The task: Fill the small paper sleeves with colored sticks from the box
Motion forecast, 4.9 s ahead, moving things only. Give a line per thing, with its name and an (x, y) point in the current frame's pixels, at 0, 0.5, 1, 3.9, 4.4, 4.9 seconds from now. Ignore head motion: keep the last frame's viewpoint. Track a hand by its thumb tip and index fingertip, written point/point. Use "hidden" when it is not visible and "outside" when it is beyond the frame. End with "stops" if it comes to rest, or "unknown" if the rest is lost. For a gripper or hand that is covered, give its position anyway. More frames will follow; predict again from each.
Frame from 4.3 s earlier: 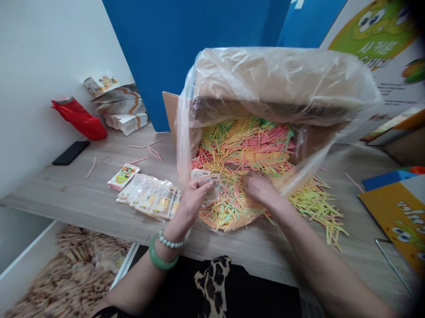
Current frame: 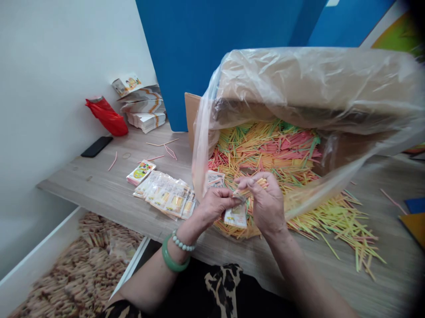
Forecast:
small printed paper sleeve: (236, 213) (235, 208) (231, 195) hidden hidden hidden
batch of filled paper sleeves: (179, 201) (179, 201) (179, 201) hidden hidden (170, 218)
handful of colored sticks: (252, 186) (256, 184) (240, 184) hidden hidden hidden
left hand: (246, 200)/(235, 206) (245, 196)/(238, 204) (238, 184)/(242, 191) unknown
right hand: (248, 179)/(251, 181) (253, 178)/(254, 181) (235, 185)/(233, 182) unknown

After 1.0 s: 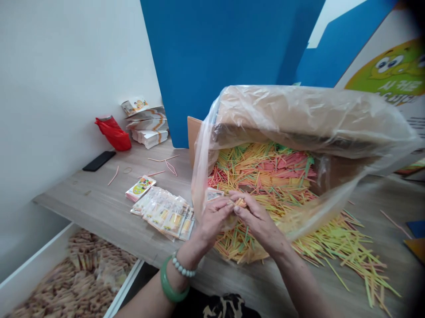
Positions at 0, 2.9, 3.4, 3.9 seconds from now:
batch of filled paper sleeves: (178, 219) hidden hidden (167, 238)

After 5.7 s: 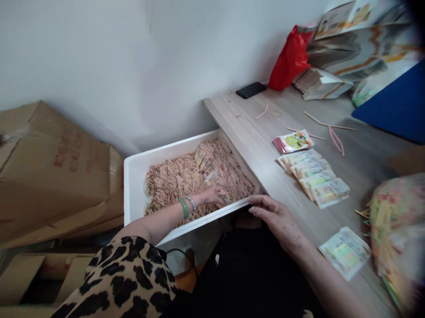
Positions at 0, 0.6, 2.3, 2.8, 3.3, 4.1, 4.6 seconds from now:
small printed paper sleeve: (345, 252) (345, 252) (332, 208) hidden hidden hidden hidden
batch of filled paper sleeves: (313, 176) (313, 176) (321, 175) (317, 174) (324, 180) (339, 196) (352, 206)
right hand: (251, 208)/(248, 203) (254, 212)/(250, 207) (346, 209)/(339, 212) unknown

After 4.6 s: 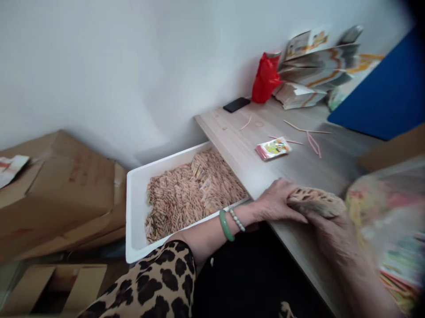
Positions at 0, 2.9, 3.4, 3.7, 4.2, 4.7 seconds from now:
left hand: (314, 225)/(311, 196) (286, 170)/(278, 162) unknown
right hand: (303, 204)/(302, 198) outside unknown

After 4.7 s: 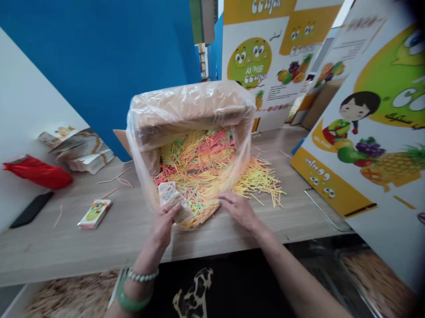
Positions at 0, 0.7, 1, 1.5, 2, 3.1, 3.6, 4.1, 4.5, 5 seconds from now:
small printed paper sleeve: (181, 209) (196, 199) (190, 196) (182, 187) (178, 185) (171, 189) (175, 172) (172, 190) (170, 191) (168, 193)
handful of colored sticks: hidden hidden hidden (202, 173) (195, 187) (198, 167) (203, 169) hidden hidden hidden
left hand: (186, 204)/(186, 204) (200, 191)/(202, 197) (194, 189)/(195, 194) (182, 181)/(186, 181) (179, 179)/(183, 177) (173, 178)/(176, 180) (176, 169)/(178, 167) (174, 184)/(177, 187) (172, 186)/(175, 187) (167, 186)/(171, 186)
right hand: (221, 201)/(215, 201) (256, 175)/(253, 175) (258, 170)/(255, 171) (203, 177)/(203, 181) (192, 185)/(190, 187) (195, 171)/(198, 175) (200, 175)/(198, 178) (196, 188)/(202, 186) (203, 186)/(202, 186) (192, 179)/(192, 179)

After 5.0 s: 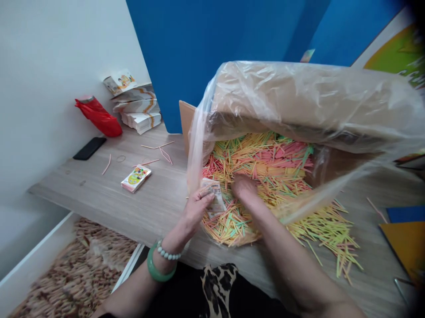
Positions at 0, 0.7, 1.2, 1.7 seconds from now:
small printed paper sleeve: (216, 201) (218, 196) (245, 201) (246, 209)
left hand: (219, 193)/(220, 191) (224, 189)/(225, 185) (247, 196)/(252, 194) (250, 207)/(256, 207)
right hand: (235, 183)/(233, 182) (243, 186)/(242, 186) (232, 195)/(233, 193) unknown

